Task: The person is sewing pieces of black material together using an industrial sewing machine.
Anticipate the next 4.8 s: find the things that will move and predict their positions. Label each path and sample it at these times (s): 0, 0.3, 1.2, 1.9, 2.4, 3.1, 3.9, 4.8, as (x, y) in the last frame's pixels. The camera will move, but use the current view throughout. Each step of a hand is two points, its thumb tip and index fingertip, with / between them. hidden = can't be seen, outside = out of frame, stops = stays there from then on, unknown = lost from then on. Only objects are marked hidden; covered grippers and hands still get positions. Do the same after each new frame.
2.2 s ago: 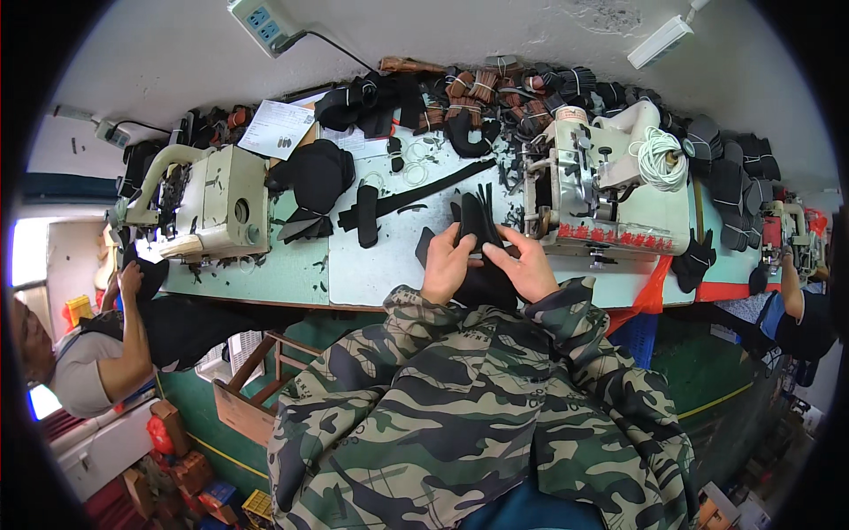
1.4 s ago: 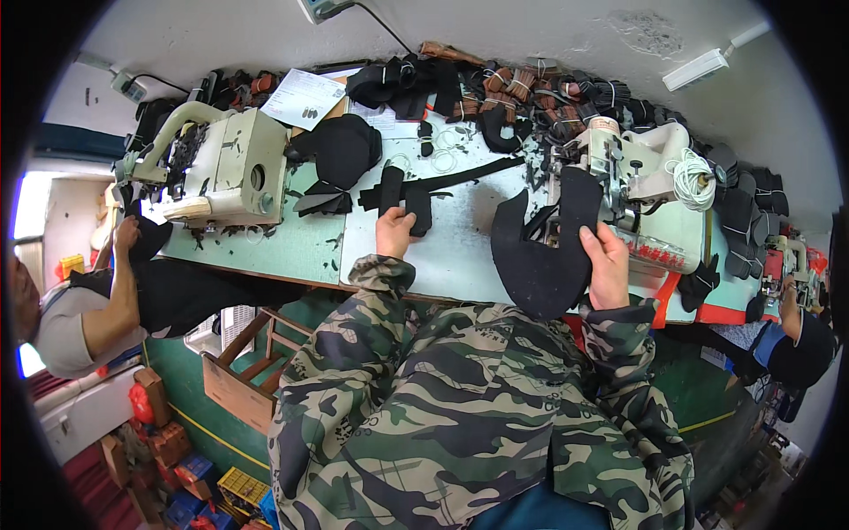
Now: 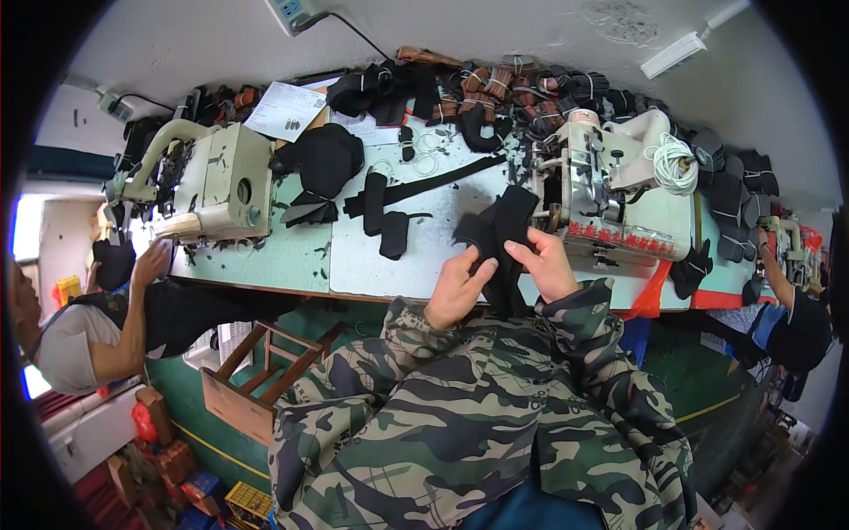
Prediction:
black U-shaped fabric piece: (507, 245) (567, 259) (514, 232) (471, 253) (464, 263) (573, 254) (563, 274) (591, 297)
black U-shaped fabric piece: hidden (505, 243) (611, 231) stops
left hand: (490, 265)/(482, 261) (470, 227)/(463, 237) (488, 274)/(475, 255) (480, 212)/(480, 203) (480, 206)/(481, 201) (565, 230)/(562, 233) (569, 222)/(553, 237) (574, 294)/(571, 291)
right hand: (508, 244)/(503, 242) (573, 250)/(562, 238) (526, 227)/(508, 211) (589, 262)/(593, 260) (564, 266)/(565, 268) (579, 261)/(576, 260) (581, 259)/(577, 259) (594, 271)/(586, 266)

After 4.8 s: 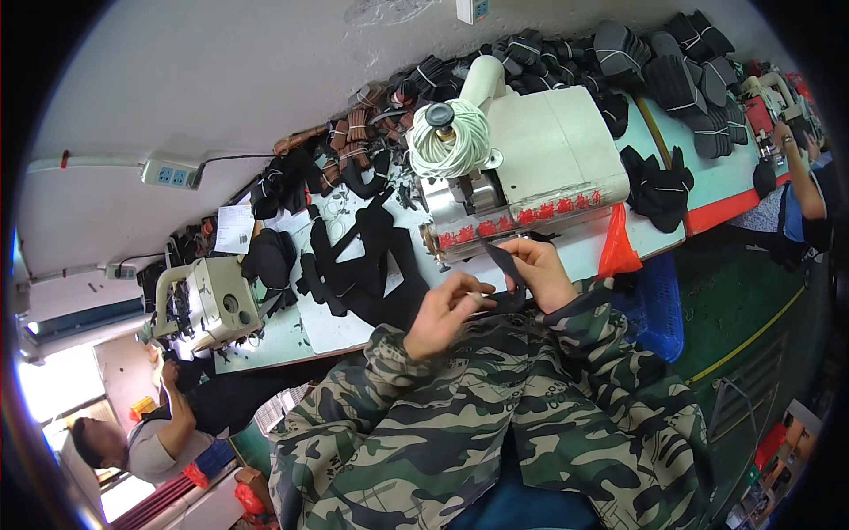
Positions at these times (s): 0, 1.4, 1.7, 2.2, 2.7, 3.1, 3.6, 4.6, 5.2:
black U-shaped fabric piece: (507, 289) (478, 234) (571, 219) (620, 281) (583, 307) (604, 289) (576, 138) (582, 154) (582, 154)
black U-shaped fabric piece: (395, 291) (395, 291) (395, 291) (395, 291) (395, 291) (395, 291) (409, 296) (479, 243) (494, 262)
left hand: (476, 297)/(481, 292) (462, 214)/(460, 224) (569, 307)/(578, 268) (569, 289)/(571, 245) (539, 221)/(541, 208) (538, 211)/(539, 194) (398, 240)/(386, 233) (453, 223)/(452, 234) (461, 211)/(458, 226)
right hand: (500, 261)/(493, 258) (491, 236)/(483, 242) (565, 217)/(546, 223) (644, 219)/(634, 244) (642, 243)/(632, 264) (667, 224)/(649, 242) (516, 127)/(522, 108) (493, 258)/(486, 242) (488, 258)/(481, 249)

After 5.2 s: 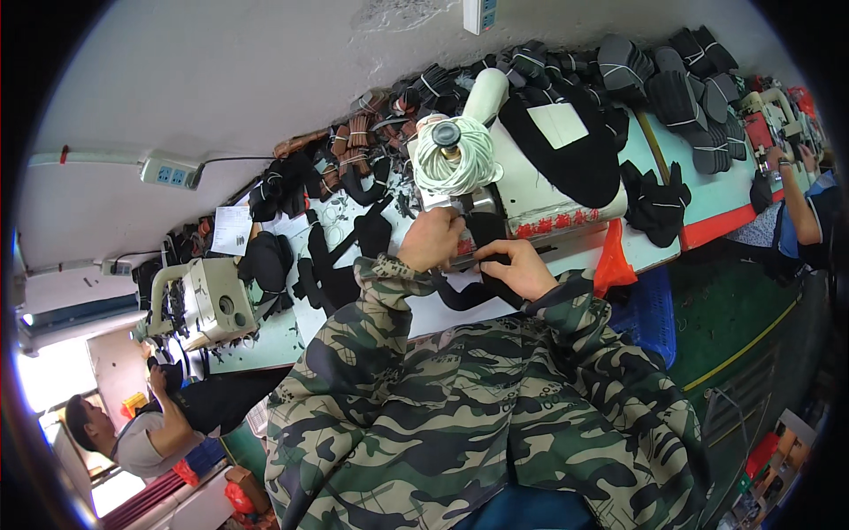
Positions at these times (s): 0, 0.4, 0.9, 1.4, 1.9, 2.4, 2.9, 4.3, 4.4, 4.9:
black U-shaped fabric piece: (491, 272) (502, 284) (508, 275) (460, 266) (456, 270) (466, 271) (574, 214) (573, 179) stops
black U-shaped fabric piece: (337, 278) (337, 278) (337, 278) (337, 278) (337, 278) (337, 278) (337, 278) (449, 277) (462, 277) (485, 269)
left hand: (460, 221)/(456, 235) (440, 266)/(467, 275) (473, 256)/(467, 245) (448, 226)/(446, 234) (443, 223)/(439, 229) (455, 217)/(450, 225) (535, 228)/(525, 239) (413, 253)/(414, 235) (438, 255)/(445, 247) (453, 224)/(446, 221)
right hand: (485, 268)/(478, 258) (510, 284)/(501, 281) (499, 279)/(503, 278) (472, 284)/(473, 280) (470, 281)/(468, 279) (469, 267)/(472, 270) (588, 175)/(580, 176) (456, 287)/(449, 276) (469, 280)/(462, 277) (484, 248)/(483, 257)

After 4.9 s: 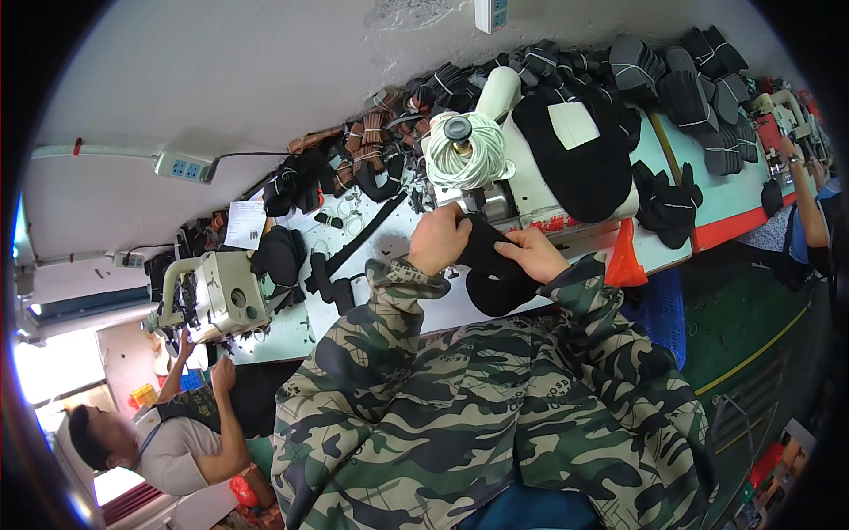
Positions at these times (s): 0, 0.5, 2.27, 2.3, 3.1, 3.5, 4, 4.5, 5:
black U-shaped fabric piece: (496, 268) (500, 261) (519, 308) (518, 308) (457, 299) (464, 278) (470, 272) (485, 258) (487, 255)
left hand: (465, 222)/(458, 219) (465, 228)/(468, 236) (487, 297)/(488, 278) (489, 302)/(489, 283) (488, 252)/(489, 242) (460, 230)/(457, 233) (463, 218)/(458, 219) (464, 229)/(460, 241) (462, 218)/(456, 223)
right hand: (495, 246)/(495, 255) (500, 260)/(495, 260) (553, 281)/(558, 263) (552, 279)/(560, 258) (497, 253)/(499, 267) (480, 268)/(479, 281) (477, 255)/(477, 269) (488, 261)/(480, 263) (488, 254)/(483, 263)

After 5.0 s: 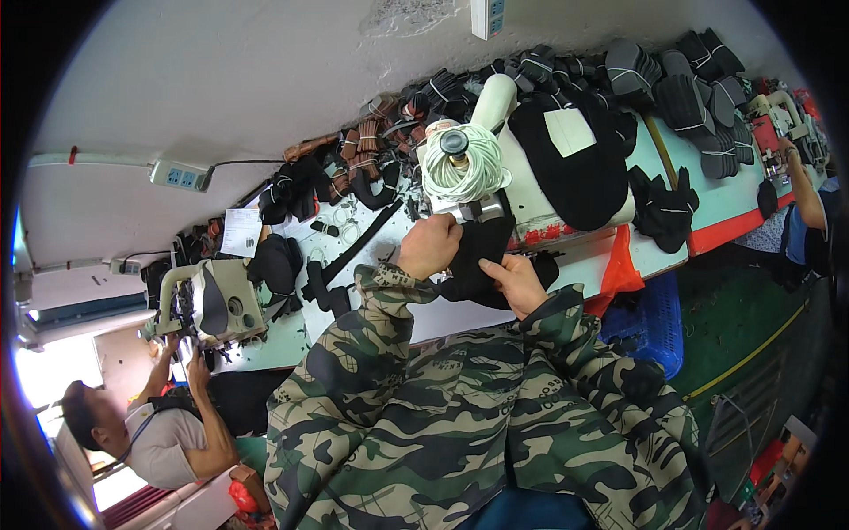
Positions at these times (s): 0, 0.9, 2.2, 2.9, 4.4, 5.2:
black U-shaped fabric piece: (478, 262) (538, 324) (546, 232) (615, 242) (563, 330) (621, 289)
thin white elastic band: hidden hidden hidden hidden (329, 220) (591, 237)
left hand: (454, 226)/(449, 231) (485, 308)/(483, 295) (520, 173)/(504, 179) (607, 222)/(606, 192) (332, 222)/(329, 223) (582, 237)/(590, 224)
right hand: (481, 262)/(476, 271) (598, 227)/(587, 258) (532, 204)/(543, 176) (611, 237)/(594, 225) (573, 291)/(568, 289) (615, 286)/(606, 270)

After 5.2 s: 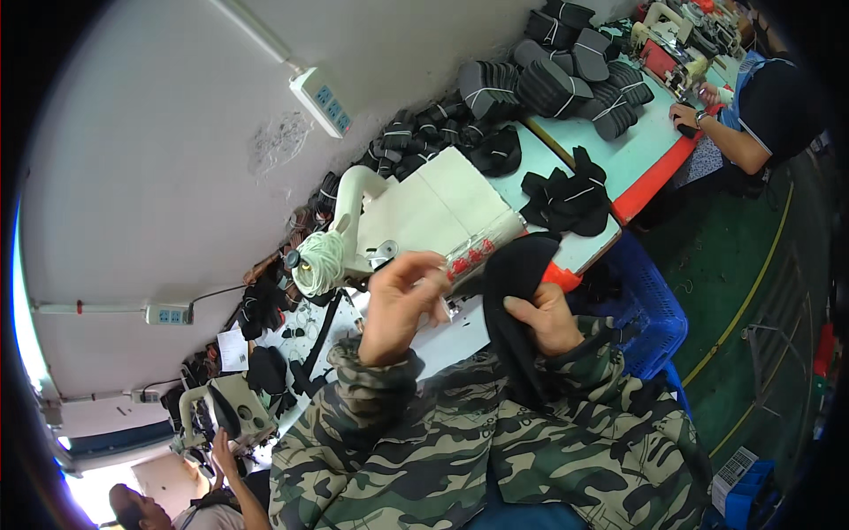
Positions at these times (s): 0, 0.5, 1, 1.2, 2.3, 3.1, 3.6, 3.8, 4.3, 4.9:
black U-shaped fabric piece: (512, 305) (524, 288) (514, 298) (541, 279) (524, 320) (483, 340) (558, 302) (561, 333) (576, 218) (485, 160)
thin white elastic band: (446, 276) (479, 257) (479, 250) (477, 254) hidden hidden hidden hidden hidden hidden
thin white elastic band: hidden hidden hidden hidden hidden hidden (521, 296) (531, 272) (557, 203) hidden
left hand: (435, 280)/(441, 264) (470, 265)/(474, 257) (451, 244)/(453, 227) (461, 259)/(465, 249) (320, 329)/(319, 331) (447, 334)/(443, 306) (453, 332)/(453, 326) (537, 304)/(523, 301) (553, 243)/(543, 229) (458, 151)/(457, 156)
right hand: (501, 305)/(490, 293) (515, 289)/(501, 278) (505, 287)/(491, 284) (536, 269)/(523, 262) (522, 306)/(516, 302) (473, 336)/(463, 328) (550, 256)/(541, 250) (520, 298)/(514, 289) (579, 199)/(572, 176) (484, 126)/(478, 104)

